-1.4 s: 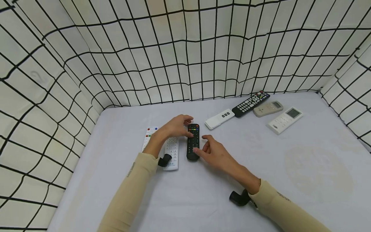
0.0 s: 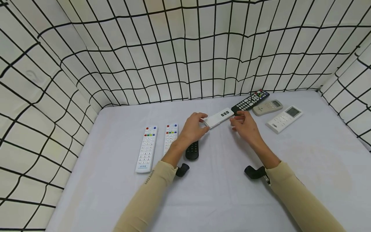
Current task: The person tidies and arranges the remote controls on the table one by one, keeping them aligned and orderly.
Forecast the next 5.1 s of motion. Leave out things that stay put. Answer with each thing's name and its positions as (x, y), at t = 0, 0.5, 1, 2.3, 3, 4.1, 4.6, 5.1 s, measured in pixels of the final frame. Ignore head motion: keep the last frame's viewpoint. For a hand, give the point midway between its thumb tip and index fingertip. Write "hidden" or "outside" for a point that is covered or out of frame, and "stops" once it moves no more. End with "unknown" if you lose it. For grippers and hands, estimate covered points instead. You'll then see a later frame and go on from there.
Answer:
left hand: (201, 122) (201, 122) (201, 122) (205, 123) (207, 124) (210, 127) (210, 128) (210, 132)
right hand: (227, 115) (227, 115) (226, 114) (222, 115) (218, 117) (219, 120) (218, 122) (218, 125)

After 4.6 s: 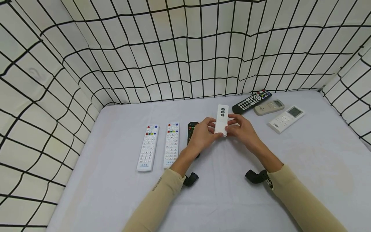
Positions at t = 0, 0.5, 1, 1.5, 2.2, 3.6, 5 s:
slim white three-button remote: (221, 121) (220, 123) (221, 126) (220, 129) (219, 131) (218, 139) (217, 141)
left hand: (211, 128) (212, 131) (211, 134) (211, 137) (212, 137) (210, 144) (208, 144)
right hand: (219, 121) (219, 124) (219, 127) (219, 130) (218, 132) (216, 139) (215, 139)

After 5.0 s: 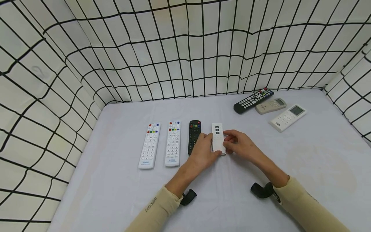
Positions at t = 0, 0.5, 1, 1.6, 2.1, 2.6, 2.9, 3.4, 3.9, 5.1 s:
left hand: (209, 142) (210, 133) (219, 128) (228, 125) (230, 124) (234, 122) (235, 120) (235, 117) (235, 117) (233, 113)
right hand: (216, 138) (229, 129) (242, 118) (250, 111) (253, 105) (253, 101) (254, 97) stops

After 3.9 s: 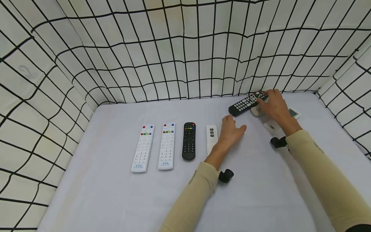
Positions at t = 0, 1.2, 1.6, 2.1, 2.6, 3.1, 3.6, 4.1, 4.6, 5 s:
long black remote with white buttons: (248, 103) (248, 104) (249, 104) (248, 105) (250, 106) (250, 111) (247, 113) (246, 117) (247, 120) (247, 122)
left hand: (230, 120) (228, 115) (227, 115) (227, 115) (233, 118) (241, 124) (238, 125) (237, 128) (238, 133) (239, 134)
right hand: (254, 96) (251, 97) (251, 98) (253, 95) (254, 93) (248, 94) (244, 94) (242, 96) (244, 98) (242, 100)

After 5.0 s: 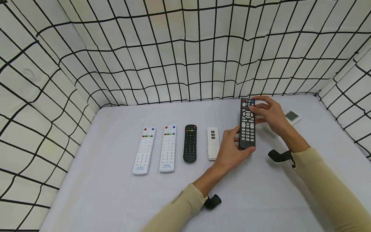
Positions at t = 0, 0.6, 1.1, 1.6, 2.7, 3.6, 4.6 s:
long black remote with white buttons: (248, 124) (245, 129) (244, 134) (241, 137) stops
left hand: (240, 136) (236, 139) (236, 145) (234, 148) (232, 149) (231, 150) (231, 139)
right hand: (243, 102) (241, 107) (237, 112) (233, 116) (229, 120) (229, 120) (238, 119)

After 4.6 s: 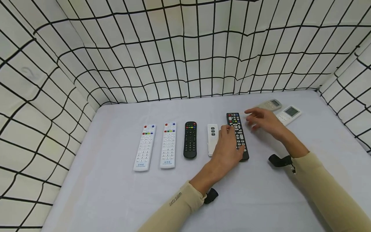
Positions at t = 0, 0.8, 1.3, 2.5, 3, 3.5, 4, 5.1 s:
white air-conditioner remote with display: (286, 117) (286, 117) (286, 117) (283, 118) (281, 119) (281, 117) (279, 119) (275, 126)
left hand: (231, 136) (248, 128) (252, 129) (263, 132) (264, 132) (261, 128) (260, 127) (263, 134)
right hand: (238, 116) (257, 105) (270, 103) (288, 111) (287, 111) (284, 107) (282, 107) (270, 111)

